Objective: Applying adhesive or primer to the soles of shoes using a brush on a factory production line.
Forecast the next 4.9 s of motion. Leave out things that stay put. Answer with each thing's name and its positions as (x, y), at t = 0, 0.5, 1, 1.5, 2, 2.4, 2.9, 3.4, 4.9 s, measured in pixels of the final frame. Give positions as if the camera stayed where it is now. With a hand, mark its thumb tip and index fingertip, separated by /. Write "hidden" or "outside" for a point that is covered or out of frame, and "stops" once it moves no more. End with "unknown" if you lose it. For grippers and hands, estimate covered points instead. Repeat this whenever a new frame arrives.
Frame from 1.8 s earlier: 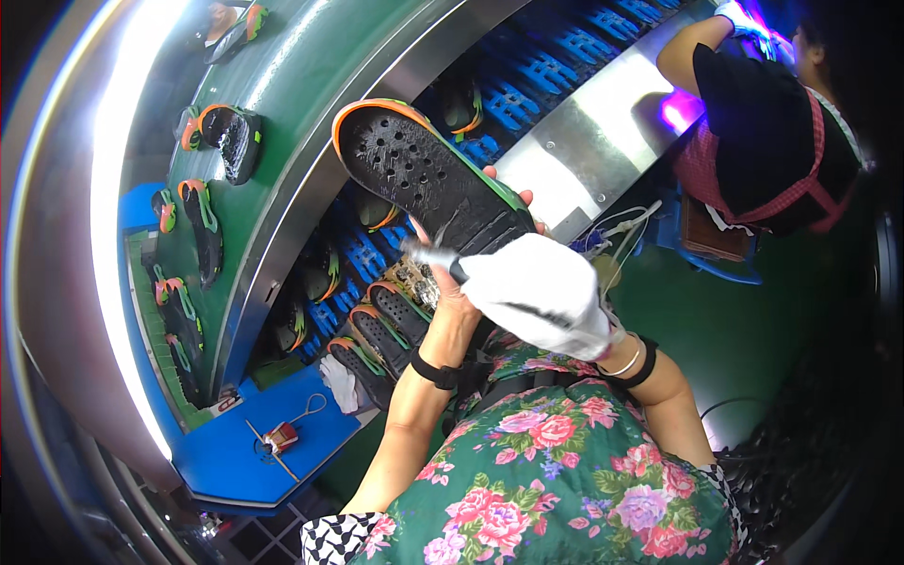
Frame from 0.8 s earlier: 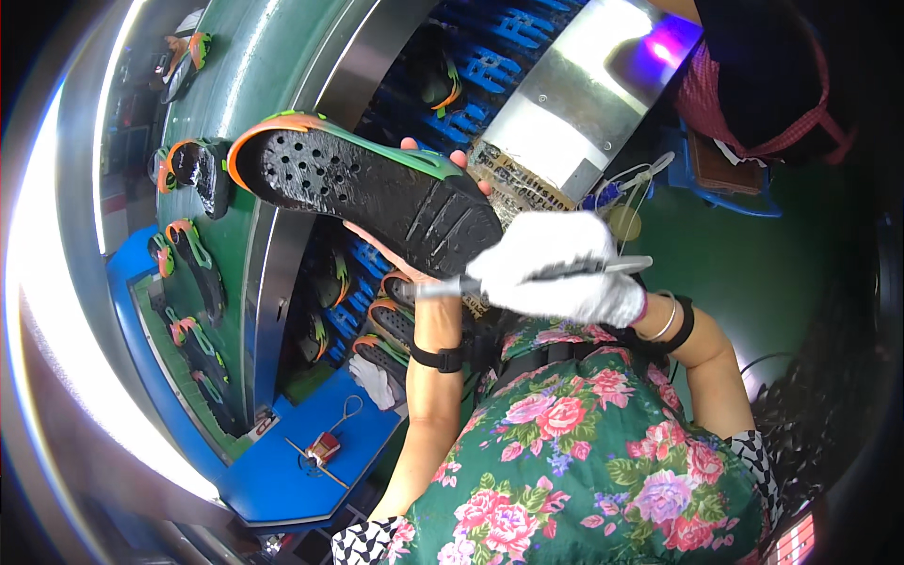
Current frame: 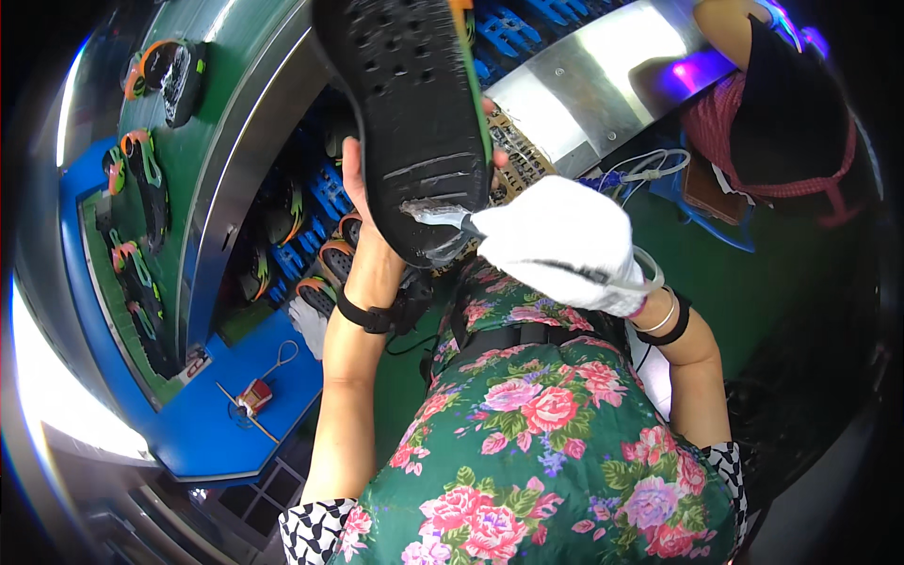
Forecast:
black shoe sole with orange and green trim: (417, 113) (462, 116) (463, 96) (459, 140) outside outside outside outside hidden
glue brush: (455, 218) (456, 241) (449, 243) (469, 166) (558, 195) (517, 197) (458, 164) (463, 156) hidden
left hand: (323, 138)/(459, 86) (380, 107)/(453, 102) (385, 110)/(452, 104) (400, 139)/(474, 127) outside (408, 134)/(460, 120) (550, 337)/(569, 326) (601, 377)/(608, 366) (511, 493)/(513, 489)
right hand: (513, 255)/(493, 245) (506, 301)/(479, 288) (504, 261)/(497, 250) (517, 210)/(509, 199) (585, 216)/(584, 197) (540, 200)/(536, 186) (484, 156)/(474, 153) (491, 155)/(479, 155) (458, 497)/(460, 493)

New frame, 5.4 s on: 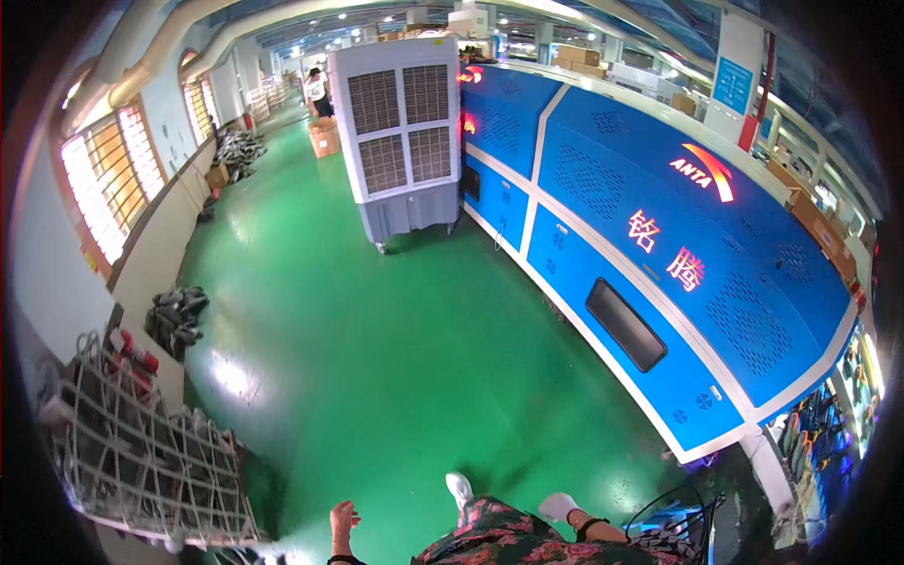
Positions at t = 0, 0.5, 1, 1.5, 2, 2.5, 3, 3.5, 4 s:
left hand: (352, 504)/(354, 504) (360, 417)/(363, 415) (384, 293)/(386, 298) (443, 250)/(445, 253) (418, 242)/(418, 243) (345, 218)/(345, 220) (273, 127)/(273, 127) (256, 115)/(259, 116) (274, 105)/(277, 105)
right hand: (542, 512)/(547, 516) (482, 374)/(487, 379) (480, 295)/(482, 299) (494, 244)/(494, 249) (473, 227)/(475, 232) (392, 216)/(395, 221) (331, 201)/(332, 205) (314, 191)/(317, 194) (320, 176)/(322, 180)

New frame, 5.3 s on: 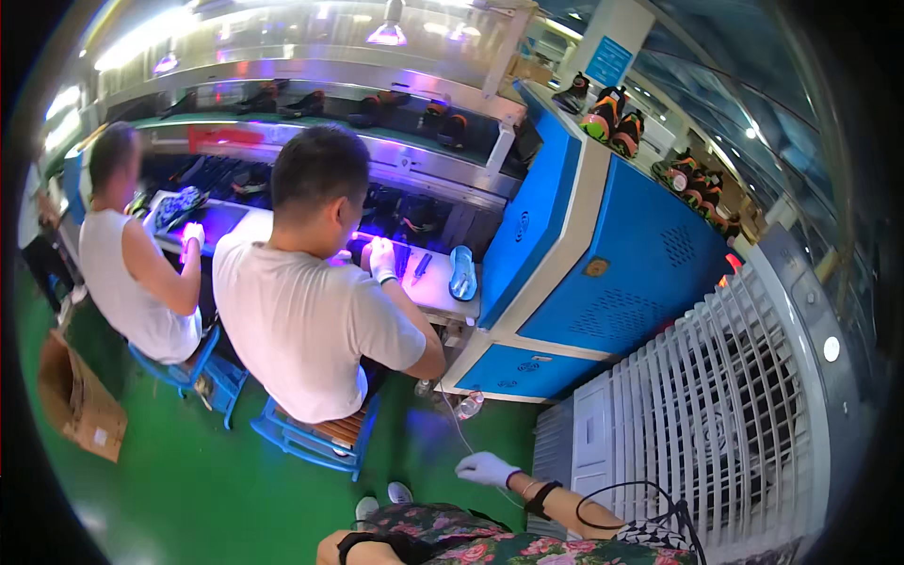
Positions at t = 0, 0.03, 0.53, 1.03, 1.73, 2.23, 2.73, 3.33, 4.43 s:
black sneaker with orange dial on a shoe last: (572, 96) (572, 96) (572, 96) (572, 96) (572, 96) (567, 91) (557, 94) (530, 89) (545, 384)
left hand: outside outside (518, 238)/(523, 216) (523, 121)/(522, 123) (549, 93)/(538, 92) (544, 94)/(538, 98) (514, 98)/(513, 98) (455, 140)/(454, 126) (498, 365)/(525, 362)
right hand: (459, 475)/(460, 472) (458, 471)/(458, 468) (487, 474)/(487, 472) (523, 455)/(520, 456) (532, 411)/(530, 412) (545, 411)/(543, 413) (506, 426)/(506, 429) (558, 358)/(553, 356) (561, 434)/(570, 386)

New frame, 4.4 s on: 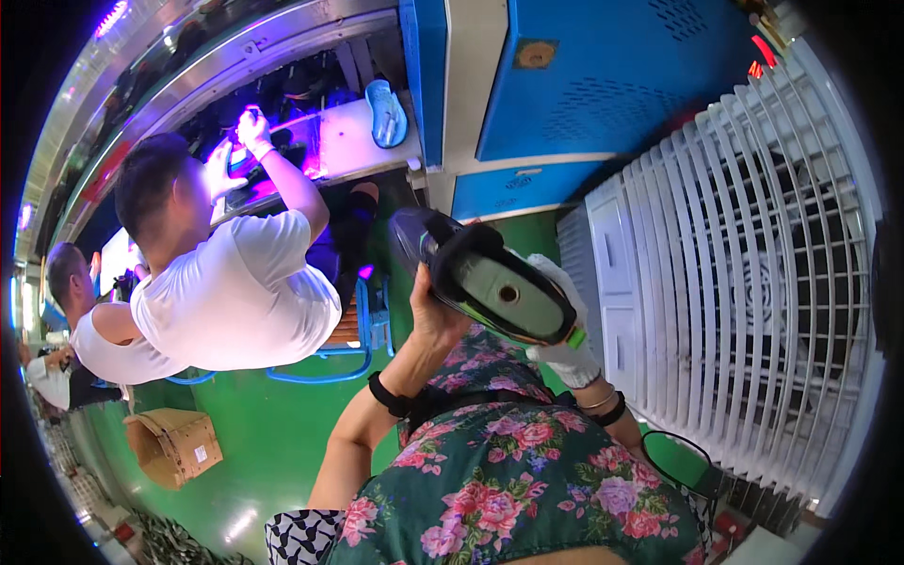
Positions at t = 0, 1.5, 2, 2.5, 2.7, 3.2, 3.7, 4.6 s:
black sneaker with orange dial on a shoe last: (487, 280) (539, 435) (605, 526) (635, 526) (654, 528) (729, 533) (774, 491) (823, 399)
left hand: (417, 261)/(465, 235) (533, 384)/(544, 398) (619, 490)/(618, 506) (660, 506)/(649, 514) (677, 507)/(669, 512) (735, 517)/(727, 520) (760, 484)/(768, 462) (810, 400)/(815, 379)
right hand: (522, 354)/(538, 262) (594, 432)/(577, 426) (636, 542)/(634, 529) (662, 540)/(659, 528) (681, 532)/(672, 526) (734, 537)/(730, 532) (756, 511)/(767, 492) (814, 412)/(821, 401)

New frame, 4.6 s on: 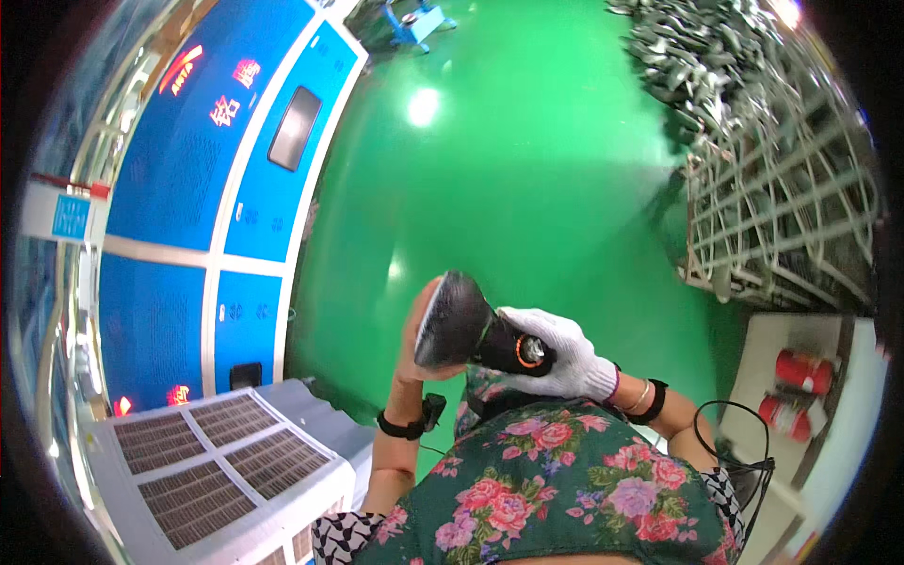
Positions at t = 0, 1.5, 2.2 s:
black sneaker with orange dial on a shoe last: (477, 333) outside outside
left hand: (459, 373)/(442, 289) outside outside
right hand: (508, 384)/(504, 315) outside outside

